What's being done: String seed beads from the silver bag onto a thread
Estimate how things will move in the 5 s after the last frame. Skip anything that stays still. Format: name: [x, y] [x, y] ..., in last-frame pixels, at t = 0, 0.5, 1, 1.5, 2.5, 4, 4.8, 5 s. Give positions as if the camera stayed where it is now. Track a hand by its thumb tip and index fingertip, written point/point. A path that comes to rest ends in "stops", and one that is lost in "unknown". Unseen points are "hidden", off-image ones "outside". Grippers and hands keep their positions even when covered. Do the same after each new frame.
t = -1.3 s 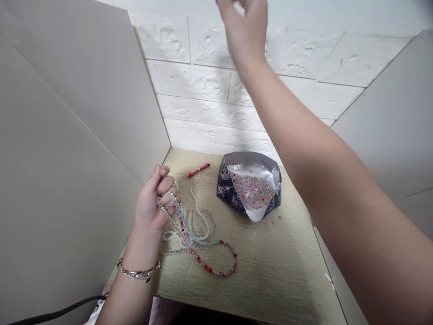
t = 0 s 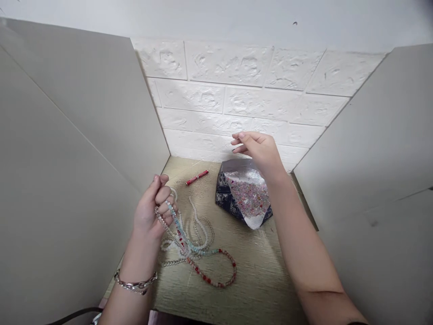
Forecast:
long strand of red, blue, clear and white beads: [189, 244] [192, 242] [194, 242] [193, 241] [196, 237] [195, 240] stops
left hand: [159, 178]/[163, 182] [165, 177]/[185, 172] [156, 175]/[188, 172] [155, 175]/[187, 173] [157, 175]/[185, 179] [162, 173]/[192, 184] [171, 175]/[201, 192] [169, 175]/[201, 189]
right hand: [238, 133]/[231, 140] [256, 111]/[241, 128] unknown

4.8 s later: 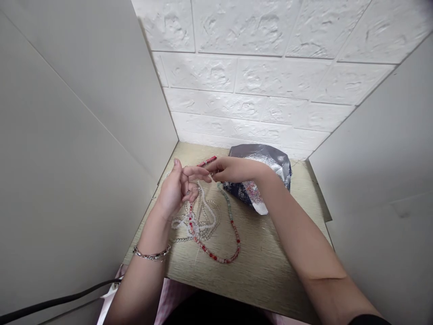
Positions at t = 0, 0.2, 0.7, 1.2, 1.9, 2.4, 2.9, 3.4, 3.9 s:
long strand of red, blue, clear and white beads: [202, 219] [202, 221] [201, 220] [201, 211] [211, 201] [216, 192] [212, 204] [196, 198] [194, 199]
left hand: [178, 156]/[208, 174] [176, 156]/[208, 171] [163, 154]/[198, 163] [143, 158]/[165, 157] [146, 157]/[170, 167] [144, 157]/[170, 163] [146, 156]/[178, 157] [130, 161]/[161, 163] [135, 159]/[156, 168]
right hand: [215, 181]/[206, 185] [211, 180]/[207, 182] [196, 197]/[200, 198] [257, 182]/[241, 179] [299, 100]/[274, 126] [319, 94]/[333, 75] [239, 197]/[242, 209] [204, 199]/[202, 197] [207, 201]/[204, 204]

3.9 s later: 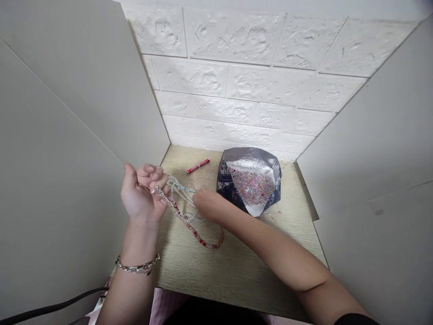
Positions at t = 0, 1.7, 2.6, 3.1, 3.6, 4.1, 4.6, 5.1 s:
long strand of red, blue, clear and white beads: [187, 204] [247, 140] [229, 156] [235, 170] [233, 176] [233, 177] [232, 171] [228, 161]
left hand: [125, 165]/[147, 174] [156, 114]/[189, 126] [175, 65]/[214, 74] [225, 95]/[236, 124] [236, 119]/[233, 152] [239, 118]/[238, 155] [226, 91]/[237, 131] [194, 74]/[226, 101]
right hand: [201, 206]/[197, 208] [366, 22]/[367, 2] [264, 169]/[253, 169] [234, 165]/[226, 161] [236, 168]/[227, 166] [240, 164]/[234, 166] [232, 151]/[242, 148] [246, 173]/[252, 176]

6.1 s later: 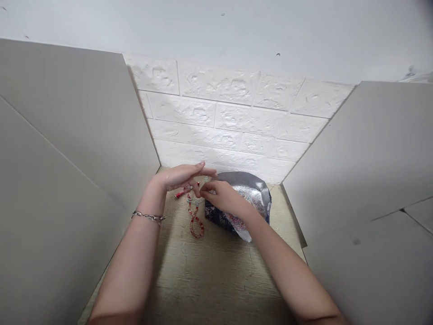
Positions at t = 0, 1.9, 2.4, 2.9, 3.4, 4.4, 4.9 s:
long strand of red, blue, clear and white beads: [200, 210] [197, 212] [197, 212] [215, 207] [215, 197] [231, 208] [237, 210]
left hand: [208, 164]/[215, 176] [176, 173]/[172, 169] [190, 169]/[189, 169] [220, 191]/[210, 198] [194, 172]/[182, 190] [246, 193]/[240, 200] [245, 193]/[240, 200]
right hand: [203, 192]/[199, 198] [202, 206]/[207, 212] [203, 199]/[204, 205] [222, 193]/[219, 194] [252, 174]/[251, 180] unknown

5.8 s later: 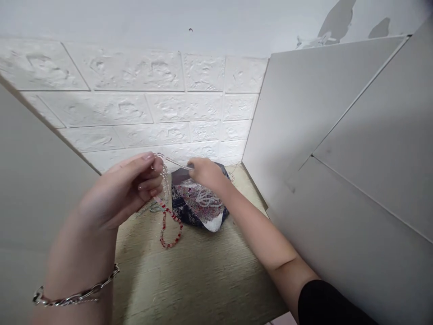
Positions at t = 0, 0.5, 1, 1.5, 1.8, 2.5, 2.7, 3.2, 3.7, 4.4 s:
long strand of red, blue, clear and white beads: [180, 194] [185, 189] [187, 201] [185, 198] [169, 205] [174, 215] [178, 220] [184, 221] [180, 209] [186, 206]
left hand: [157, 157]/[155, 172] [149, 159]/[128, 187] [186, 170]/[186, 188] [167, 162]/[168, 186] [129, 166]/[135, 194] [158, 206]/[144, 233] [169, 208]/[161, 224] [195, 185]/[190, 196] [159, 155]/[155, 173] [178, 198]/[172, 212]
right hand: [193, 173]/[190, 171] [208, 138]/[206, 153] [190, 163]/[183, 159] [207, 174]/[206, 175] [206, 178]/[203, 176] [203, 201]/[200, 202] [203, 196]/[200, 197] [192, 182]/[185, 186] [214, 176]/[213, 178] [198, 131]/[195, 143]

